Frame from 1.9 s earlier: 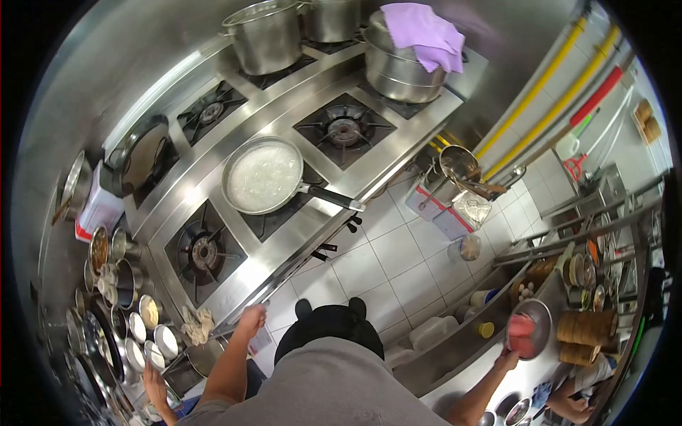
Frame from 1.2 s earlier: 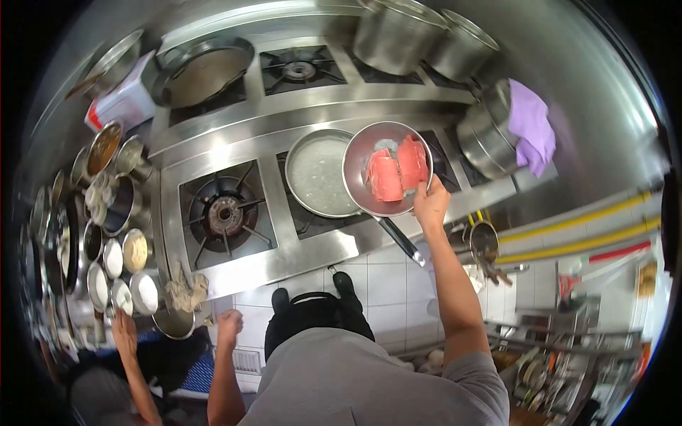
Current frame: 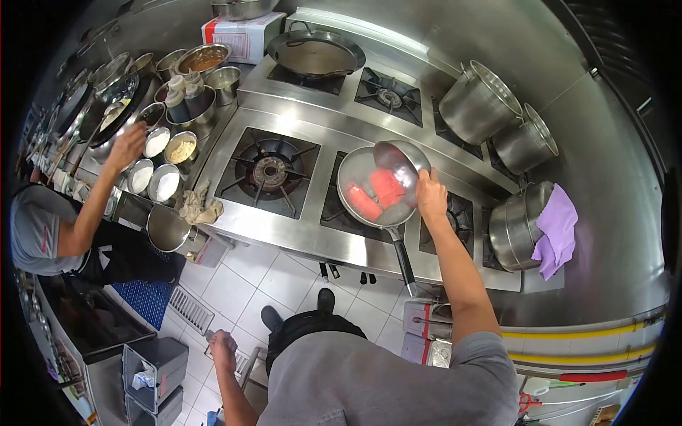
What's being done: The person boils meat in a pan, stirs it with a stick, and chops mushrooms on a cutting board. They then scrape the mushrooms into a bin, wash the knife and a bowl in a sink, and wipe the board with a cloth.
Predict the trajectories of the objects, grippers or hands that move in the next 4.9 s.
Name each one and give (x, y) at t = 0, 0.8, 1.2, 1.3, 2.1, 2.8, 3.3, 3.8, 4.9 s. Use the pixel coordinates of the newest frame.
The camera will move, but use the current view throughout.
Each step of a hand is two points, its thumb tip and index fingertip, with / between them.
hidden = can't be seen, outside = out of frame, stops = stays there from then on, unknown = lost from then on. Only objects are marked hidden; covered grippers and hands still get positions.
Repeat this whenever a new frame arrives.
large steel mixing bowl: (403, 168) (422, 149) (301, 330) outside outside hidden hidden hidden hidden
long wooden stick: hidden hidden hidden hidden hidden (466, 329) (466, 328) (466, 326) (450, 229)
left hand: (224, 331)/(223, 341) (246, 345)/(250, 351) (327, 413)/(334, 414) outside outside (321, 379)/(319, 385) (319, 396)/(318, 397) (342, 358)/(332, 364) (288, 370)/(288, 376)
right hand: (422, 180)/(425, 177) (450, 166)/(450, 166) (322, 284)/(320, 281) (302, 385)/(304, 381) outside (462, 349)/(461, 352) (451, 332)/(453, 333) (465, 330)/(466, 333) (452, 231)/(449, 225)

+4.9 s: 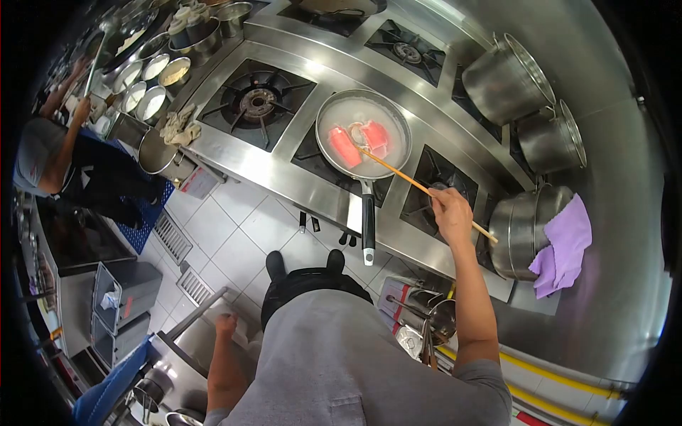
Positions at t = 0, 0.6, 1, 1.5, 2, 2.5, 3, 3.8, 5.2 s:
long wooden stick: (428, 193) (430, 190) (427, 171) (435, 188) (431, 178) (425, 173) (422, 179) (415, 185) (439, 180)
right hand: (436, 200)/(433, 192) (429, 196)/(423, 187) (424, 177)/(422, 170) (438, 191)/(437, 184) (429, 179)/(426, 175) (426, 176)/(424, 170) (427, 183)/(424, 177) (420, 191)/(418, 186) (438, 184)/(436, 176)

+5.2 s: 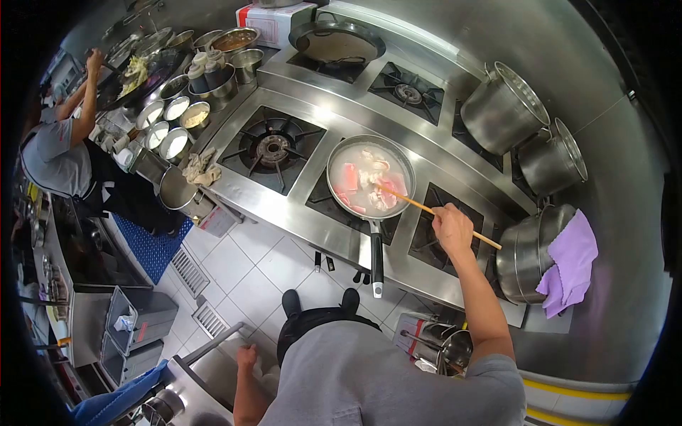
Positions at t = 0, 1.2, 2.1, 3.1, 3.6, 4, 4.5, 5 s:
long wooden stick: (438, 215) (420, 222) (408, 217) (425, 218) (421, 219) (411, 222) stops
right hand: (439, 219)/(437, 212) (422, 226)/(422, 221) (407, 223)/(407, 219) (423, 224)/(424, 219) (417, 223)/(418, 219) (412, 226)/(412, 218) stops

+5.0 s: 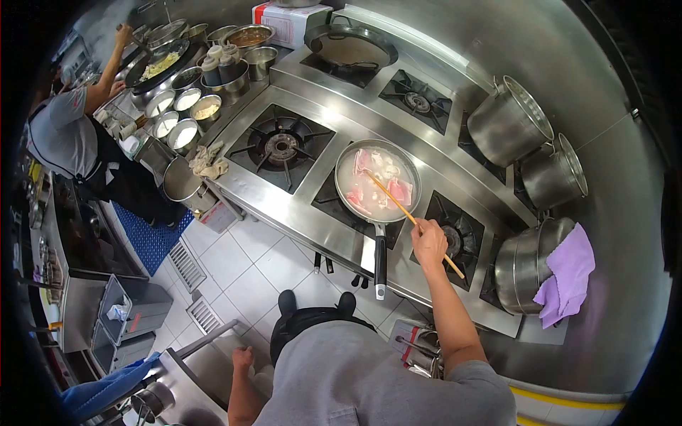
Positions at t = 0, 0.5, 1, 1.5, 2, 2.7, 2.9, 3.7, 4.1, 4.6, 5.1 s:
long wooden stick: (416, 223) (444, 223) (441, 228) (425, 216) (423, 226) (422, 208) (429, 211) (437, 219) (437, 247) (434, 292) (452, 280)
left hand: (250, 346)/(250, 353) (252, 346)/(250, 352) (253, 343)/(252, 348) (253, 347)/(254, 354) (255, 346)/(255, 352) (249, 342)/(250, 346) (248, 340)/(249, 346) (237, 331)/(236, 336) (226, 328)/(224, 332) (253, 377)/(253, 382) (283, 365)/(277, 368)
right hand: (419, 227)/(418, 220) (442, 224)/(443, 222) (435, 229)/(434, 227) (425, 217)/(423, 213) (425, 228)/(423, 222) (424, 212)/(423, 206) (426, 211)/(427, 205) (436, 219)/(434, 220) (435, 248)/(434, 247) (432, 301)/(433, 294) (452, 289)/(450, 285)

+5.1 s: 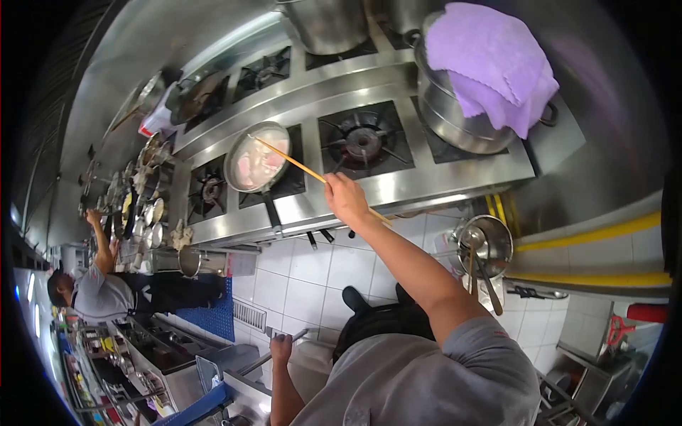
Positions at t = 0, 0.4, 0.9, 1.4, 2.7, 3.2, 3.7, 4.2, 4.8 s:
long wooden stick: (323, 179) (325, 180) (343, 192) (497, 273) hidden hidden hidden hidden hidden
left hand: (288, 337)/(288, 342) (307, 371)/(308, 375) (296, 344)/(297, 351) (312, 363)/(307, 363) unknown
right hand: (332, 186)/(330, 184) (315, 180)/(315, 179) (337, 196)/(335, 189) (498, 300)/(501, 293) unknown

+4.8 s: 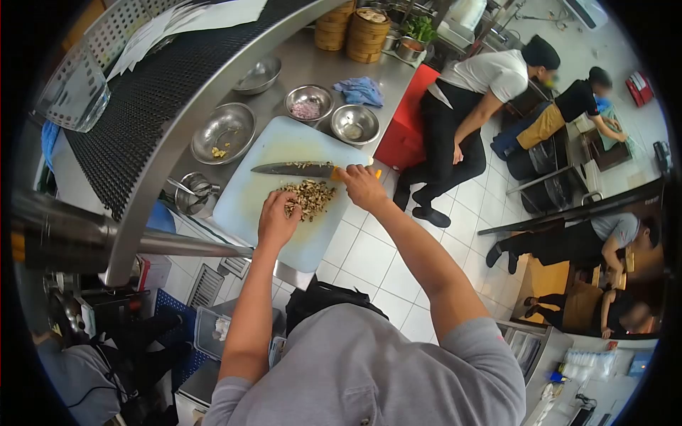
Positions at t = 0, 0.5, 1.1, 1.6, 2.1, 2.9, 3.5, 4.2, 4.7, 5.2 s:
orange-handled chef's knife: (315, 170) (326, 161) (308, 184) (295, 183) (298, 182) (295, 206) (282, 211) (277, 205) (292, 175) (291, 201)
pile of chopped mushrooms: (308, 199) (314, 197) (309, 199) (299, 199) (300, 199) (299, 195) (299, 194) (294, 196) (301, 194) (299, 197)
left hand: (297, 207)/(292, 197) (308, 188)/(309, 177) (302, 195)/(296, 183) (282, 215)/(273, 201) (292, 217)/(284, 202) (301, 221)/(296, 215) (297, 225)/(294, 219) (311, 227)/(301, 220) (355, 197)/(353, 192) (302, 223)/(289, 222)
right hand: (353, 185)/(342, 170) (353, 179)/(355, 171) (341, 195)/(342, 192) (322, 204)/(325, 199) (326, 199)/(330, 195) (330, 208)/(329, 203) (321, 214)/(320, 210) (311, 202)/(308, 197) (327, 166)/(324, 161) (328, 188)/(325, 187)

